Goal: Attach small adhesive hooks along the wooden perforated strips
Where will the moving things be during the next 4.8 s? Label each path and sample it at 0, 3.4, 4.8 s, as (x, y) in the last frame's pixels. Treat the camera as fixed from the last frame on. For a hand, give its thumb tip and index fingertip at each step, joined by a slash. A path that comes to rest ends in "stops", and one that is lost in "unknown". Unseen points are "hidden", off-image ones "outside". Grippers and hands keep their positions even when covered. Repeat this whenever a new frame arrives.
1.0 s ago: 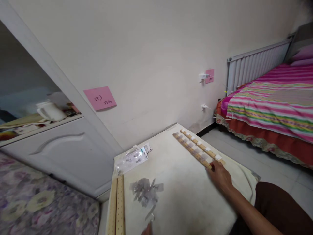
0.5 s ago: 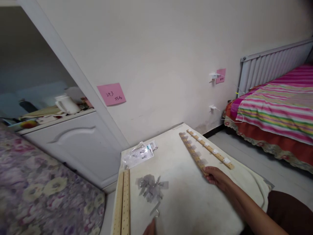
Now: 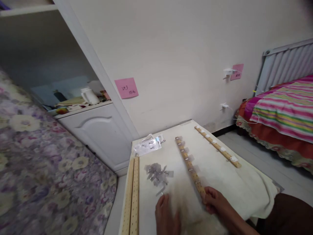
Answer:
perforated wooden strip: (190, 168) (155, 198) (140, 205)
left hand: (173, 211)/(168, 196) (138, 219)/(131, 206) (131, 229)/(128, 216)
right hand: (200, 194)/(205, 199) outside outside

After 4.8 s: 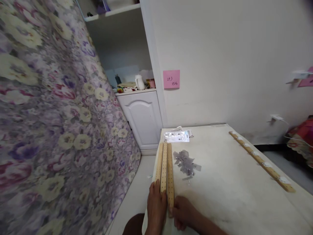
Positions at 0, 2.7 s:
perforated wooden strip: (259, 159) (253, 154)
left hand: (162, 190)/(159, 181) (204, 197)/(201, 187)
right hand: (171, 213)/(172, 216) (271, 179)/(270, 179)

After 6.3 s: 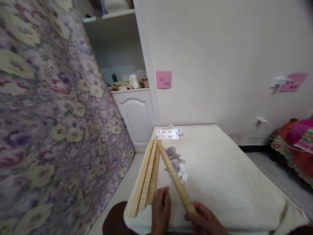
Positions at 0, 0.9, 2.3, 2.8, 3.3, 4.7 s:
perforated wooden strip: (175, 178) (152, 171) (155, 169) stops
left hand: (168, 194)/(169, 189) (146, 202)/(147, 196) (171, 205)/(173, 204) unknown

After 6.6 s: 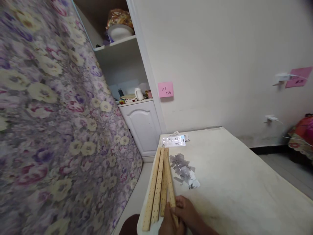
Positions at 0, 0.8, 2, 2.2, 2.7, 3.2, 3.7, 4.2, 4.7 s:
perforated wooden strip: (170, 184) (216, 202) (217, 195) (219, 195) (218, 196) (212, 197) (217, 197) stops
small white adhesive hook: hidden hidden hidden hidden hidden hidden (197, 183) (198, 178) (199, 175)
left hand: (177, 218)/(167, 204) (176, 205)/(169, 190) (182, 203)/(177, 191) (182, 202)/(177, 190) (181, 202)/(179, 189) (181, 206)/(178, 191) (181, 209)/(179, 193) (182, 208)/(180, 192) (183, 208)/(182, 194)
right hand: (172, 211)/(171, 204) (261, 230)/(243, 214) (254, 201)/(241, 194) (257, 203)/(244, 191) (256, 203)/(250, 199) (234, 186)/(229, 181) (200, 185)/(195, 181) (201, 179)/(200, 177) (201, 174)/(204, 179)

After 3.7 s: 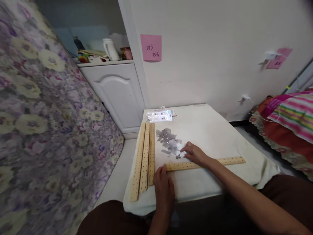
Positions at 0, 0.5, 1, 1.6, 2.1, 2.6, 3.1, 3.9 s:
small white adhesive hook: (182, 154) (184, 150) (185, 148) (173, 169) (169, 176) (168, 176) (170, 177) (169, 167)
left hand: (167, 179)/(165, 166) (168, 178)/(167, 165) (169, 178)/(168, 166) (170, 178)/(169, 171) (171, 177)/(168, 170) (169, 176)/(167, 172) (171, 177)/(170, 180) (165, 180)/(168, 173)
right hand: (185, 156)/(181, 153) (187, 150)/(186, 149) (188, 146)/(189, 150) (178, 171)/(175, 171) (177, 181)/(173, 180) (172, 182)/(173, 181) (172, 176)/(175, 177) (169, 162)/(166, 163)

